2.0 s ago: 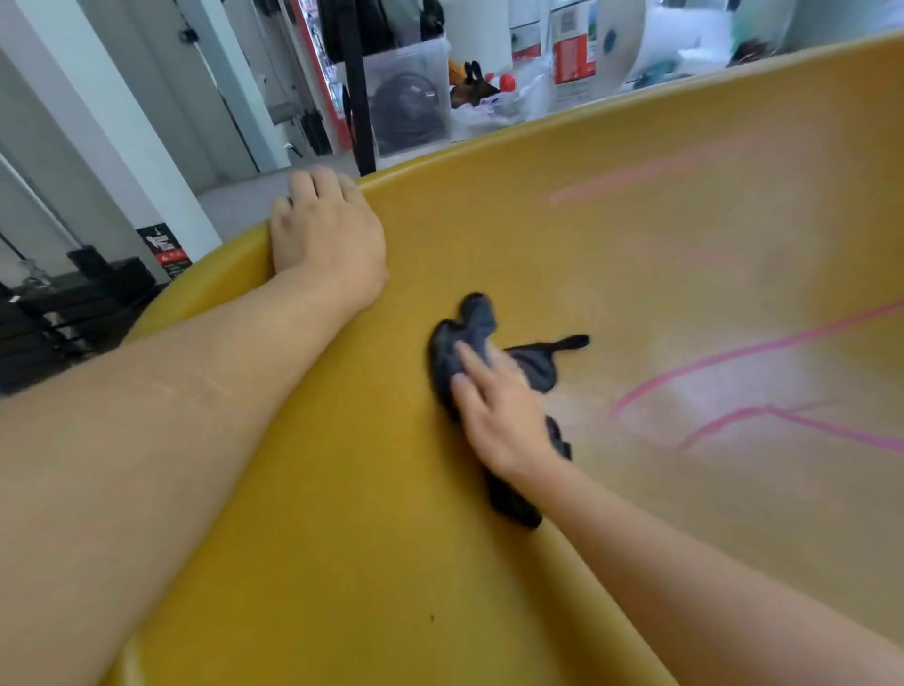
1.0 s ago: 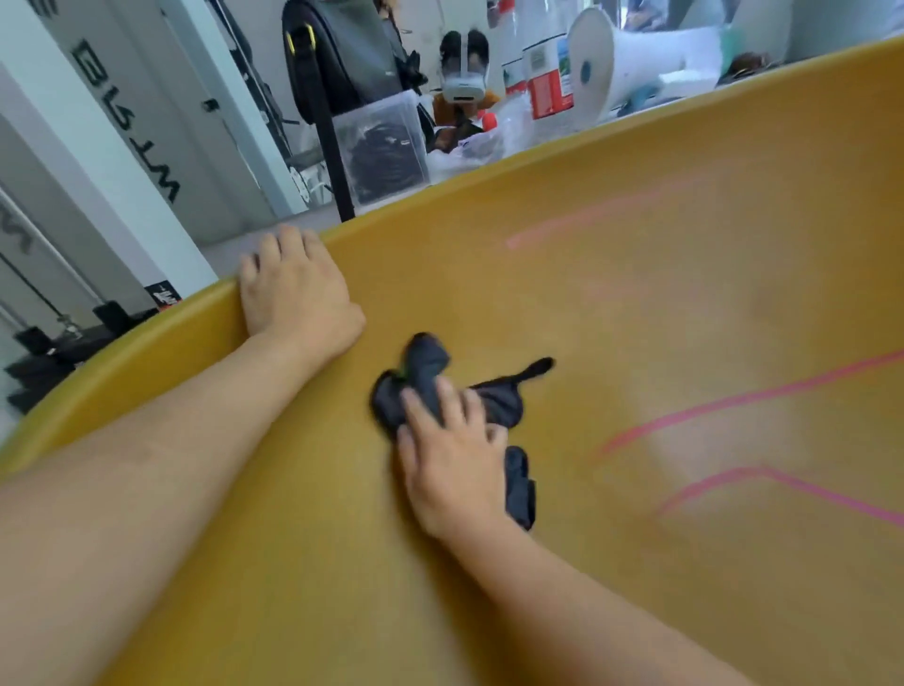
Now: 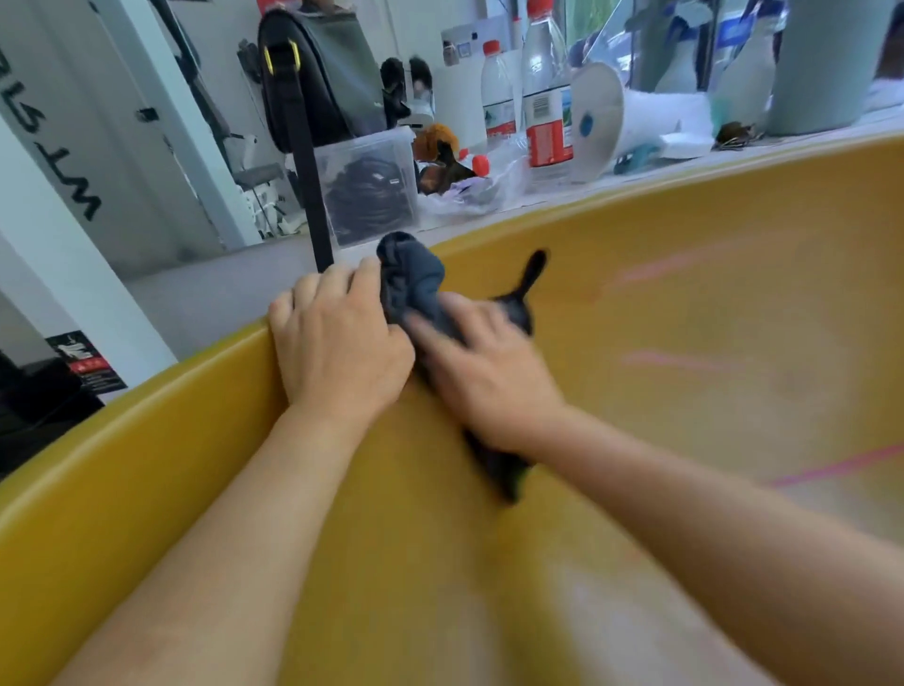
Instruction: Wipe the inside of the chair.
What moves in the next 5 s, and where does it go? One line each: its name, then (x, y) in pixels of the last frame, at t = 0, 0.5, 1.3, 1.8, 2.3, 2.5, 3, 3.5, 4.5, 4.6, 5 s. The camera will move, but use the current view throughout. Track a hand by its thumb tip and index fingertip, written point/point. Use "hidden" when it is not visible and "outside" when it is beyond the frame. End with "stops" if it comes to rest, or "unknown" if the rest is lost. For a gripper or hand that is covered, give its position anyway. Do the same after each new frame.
dark grey and green cleaning cloth: (459, 339) (468, 354) (538, 419) (647, 581) outside (673, 612) outside (701, 627) outside (714, 588) outside
left hand: (380, 312)/(367, 267) (389, 312)/(362, 267) (566, 458)/(525, 372) (670, 571)/(630, 495) (739, 665)/(709, 630) (684, 548)/(640, 524) (729, 673)/(696, 573) (734, 609)/(689, 541) outside/(899, 653) (728, 533)/(690, 491) outside/(899, 645)
right hand: (437, 355)/(424, 303) (449, 364)/(432, 326) (730, 597)/(675, 512) outside/(799, 666) outside/(782, 644) outside/(799, 652) (886, 685)/(806, 608) outside outside outside outside

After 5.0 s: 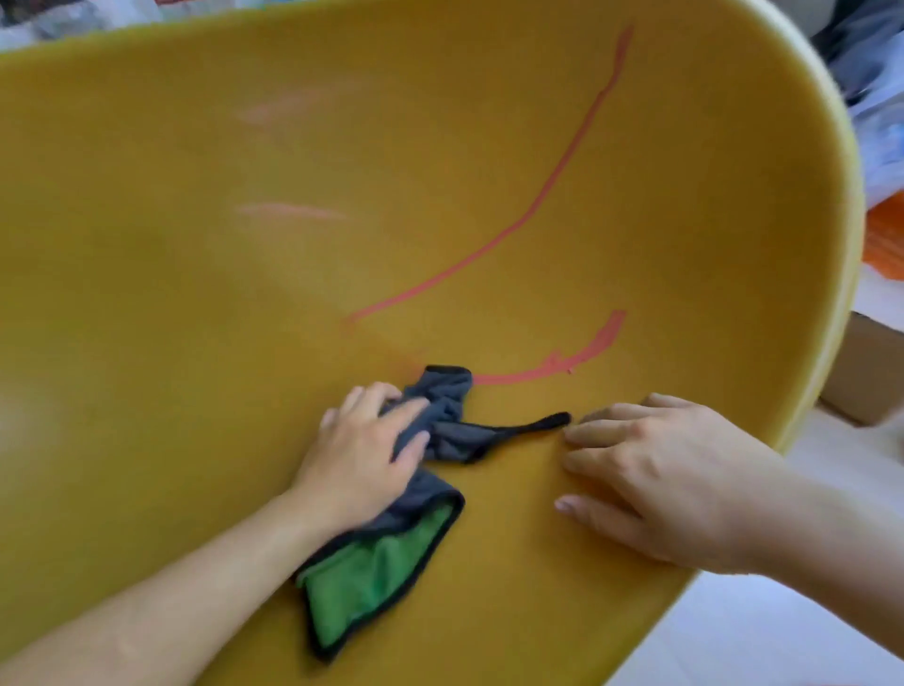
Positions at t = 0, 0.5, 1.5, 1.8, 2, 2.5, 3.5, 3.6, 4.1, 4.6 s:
dark grey and green cleaning cloth: (403, 495) (375, 448) (571, 584) (366, 437) (534, 506) (491, 437) (505, 379) (545, 387) (555, 404) (530, 395)
left hand: (422, 428)/(417, 392) (403, 398)/(388, 375) (581, 508)/(572, 480) (372, 383)/(359, 359) (572, 448)/(570, 409) (507, 358)/(496, 335) (511, 313)/(494, 307) (572, 318)/(555, 320) (578, 332)/(556, 322) (563, 357)/(530, 318)
right hand: (554, 496)/(576, 486) (610, 508)/(618, 446) (757, 320)/(827, 201) (758, 275)/(877, 158) (762, 267)/(886, 158) (760, 269)/(871, 163) (799, 244)/(868, 142) (788, 244)/(861, 148) (787, 285)/(831, 179) (639, 296)/(608, 257)

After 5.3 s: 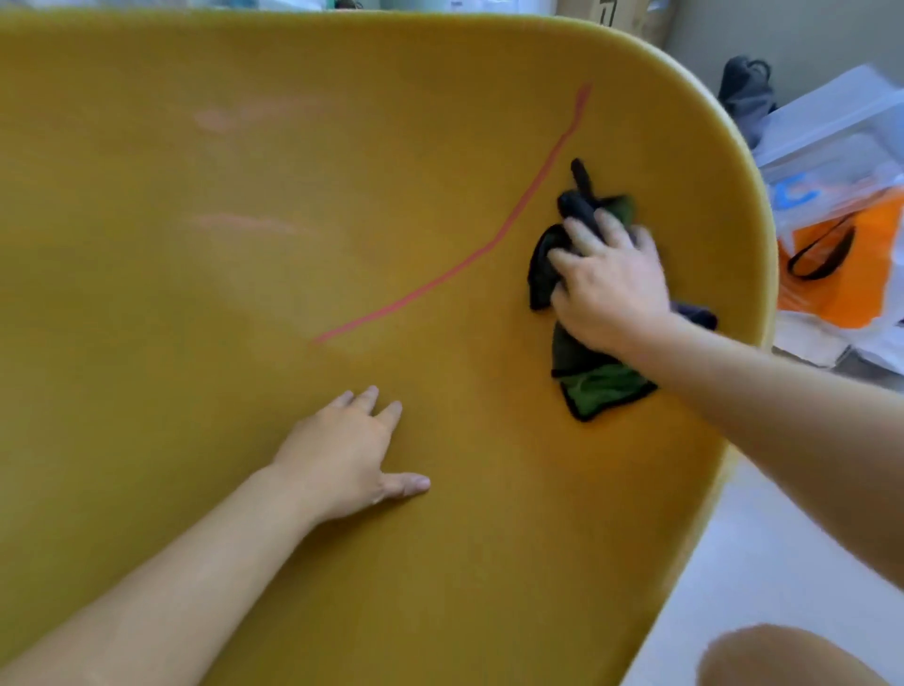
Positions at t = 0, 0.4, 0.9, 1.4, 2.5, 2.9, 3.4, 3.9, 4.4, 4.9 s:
dark grey and green cleaning cloth: (600, 311) (613, 335) (573, 367) (446, 495) (298, 307) (295, 291) (280, 301) (289, 330) (261, 206) (208, 122)
left hand: (435, 481)/(404, 392) (415, 471)/(392, 403) (393, 477)/(372, 429) (374, 431)/(364, 410) (302, 318)/(322, 262) (314, 290)/(310, 257) (313, 323)/(300, 273) (297, 369)/(322, 322) (267, 228)/(284, 176) (239, 160)/(195, 65)
right hand: (553, 287)/(555, 268) (578, 299)/(573, 289) (547, 312)/(540, 302) (378, 476)/(341, 459) (428, 354)/(413, 361) (426, 365)/(401, 343) (407, 388)/(401, 373) (377, 374)/(365, 354) (340, 441)/(329, 406) (316, 322)/(292, 239)

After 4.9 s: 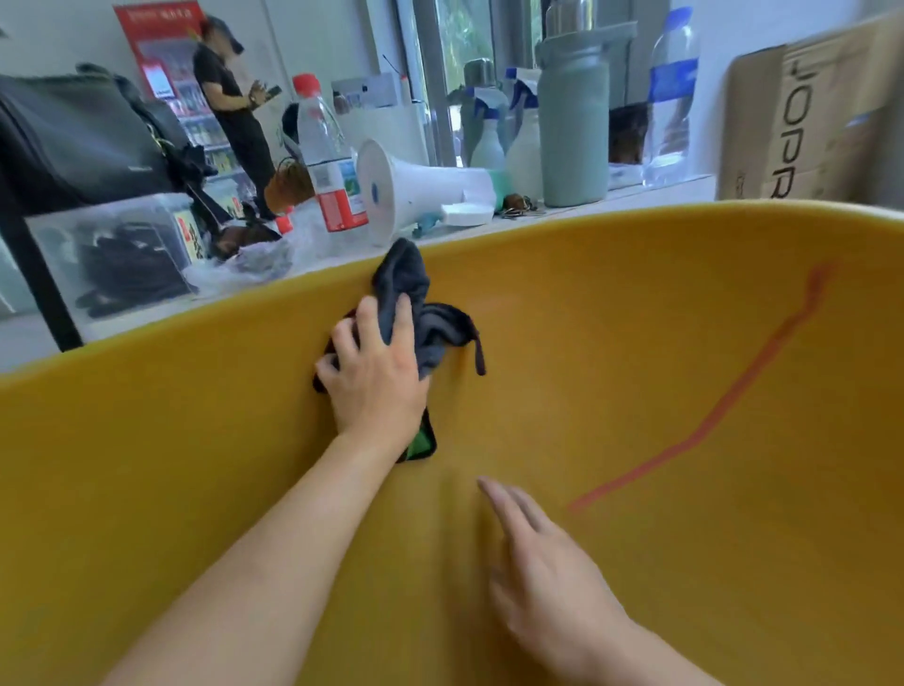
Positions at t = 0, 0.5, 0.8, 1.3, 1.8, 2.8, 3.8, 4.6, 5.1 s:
dark grey and green cleaning cloth: (403, 339) (532, 311) (396, 356) (384, 325) (409, 349) (539, 299) (580, 436) (617, 481) outside
left hand: (424, 367)/(398, 296) (352, 270)/(347, 268) (341, 263)/(351, 287) (351, 268)/(344, 279) (350, 276)/(348, 285) (459, 300)/(446, 227) (466, 301)/(445, 226) (615, 476)/(603, 428) outside
right hand: (492, 554)/(472, 458) (542, 330)/(551, 271) (344, 397)/(346, 323) (375, 344)/(371, 294) (434, 360)/(406, 322) (554, 314)/(529, 277) (555, 459)/(544, 411) (578, 501)/(565, 437) (841, 462)/(772, 420)

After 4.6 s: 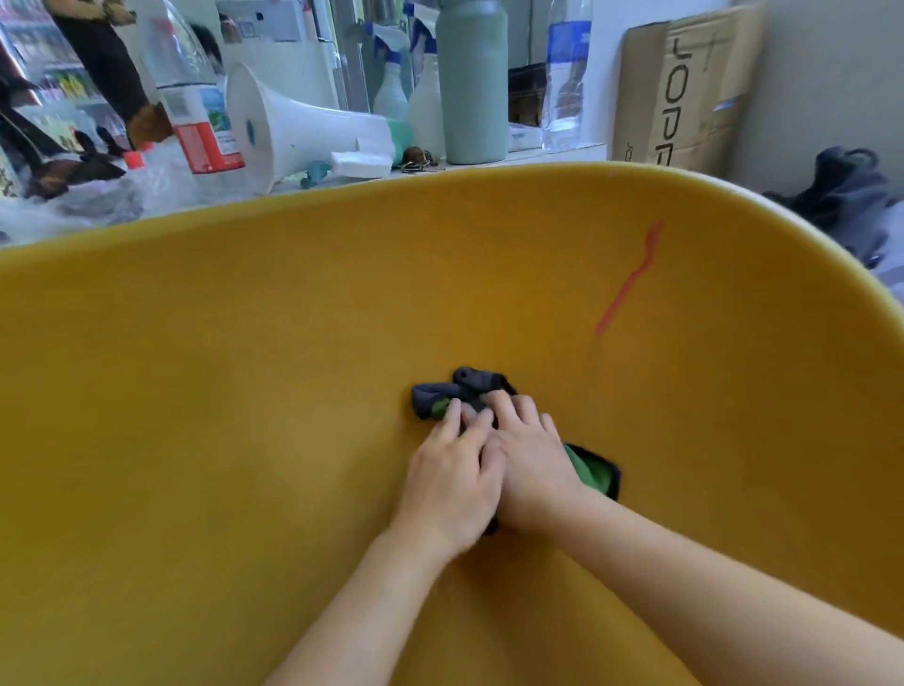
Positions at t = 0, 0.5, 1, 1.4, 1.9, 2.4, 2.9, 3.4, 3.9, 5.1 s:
dark grey and green cleaning cloth: (501, 431) (764, 607) (739, 545) (800, 531) (631, 365) (531, 291) (636, 267) (770, 249) (797, 294) (717, 498)
left hand: (497, 427)/(490, 382) (774, 623)/(739, 505) (754, 552)/(745, 465) (819, 548)/(814, 448) (635, 357)/(614, 303) (553, 269)/(517, 241) (655, 243)/(620, 206) (858, 206)/(814, 191) outside/(851, 240) (680, 263)/(714, 314)
right hand: (467, 453)/(457, 394) (682, 400)/(633, 367) (812, 302)/(865, 205) (823, 293)/(861, 217) (837, 303)/(874, 207) (846, 306)/(891, 207) (833, 259)/(828, 212) outside/(895, 217) outside (740, 569)/(681, 407)

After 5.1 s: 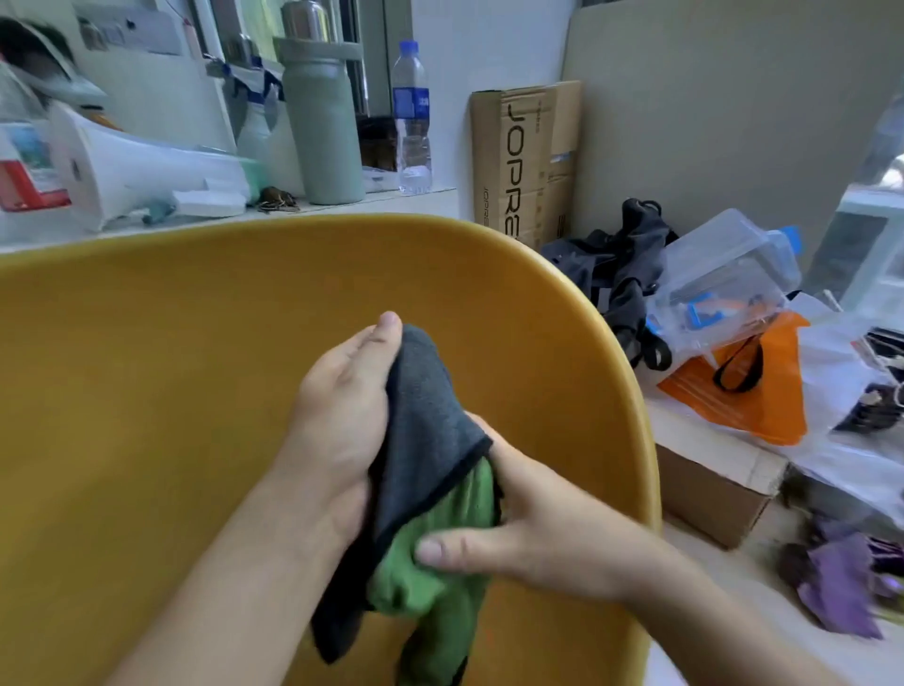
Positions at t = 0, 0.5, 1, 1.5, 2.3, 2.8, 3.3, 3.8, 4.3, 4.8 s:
dark grey and green cleaning cloth: (420, 488) (351, 530) outside (296, 489) outside outside outside hidden hidden hidden
left hand: (400, 314)/(422, 352) (329, 509)/(332, 485) (392, 633)/(397, 571) (142, 400)/(129, 357) outside outside unknown
right hand: (423, 538)/(413, 421) (505, 388)/(481, 379) (530, 571)/(467, 600) (403, 340)/(390, 308) (412, 579)/(378, 568) outside outside unknown

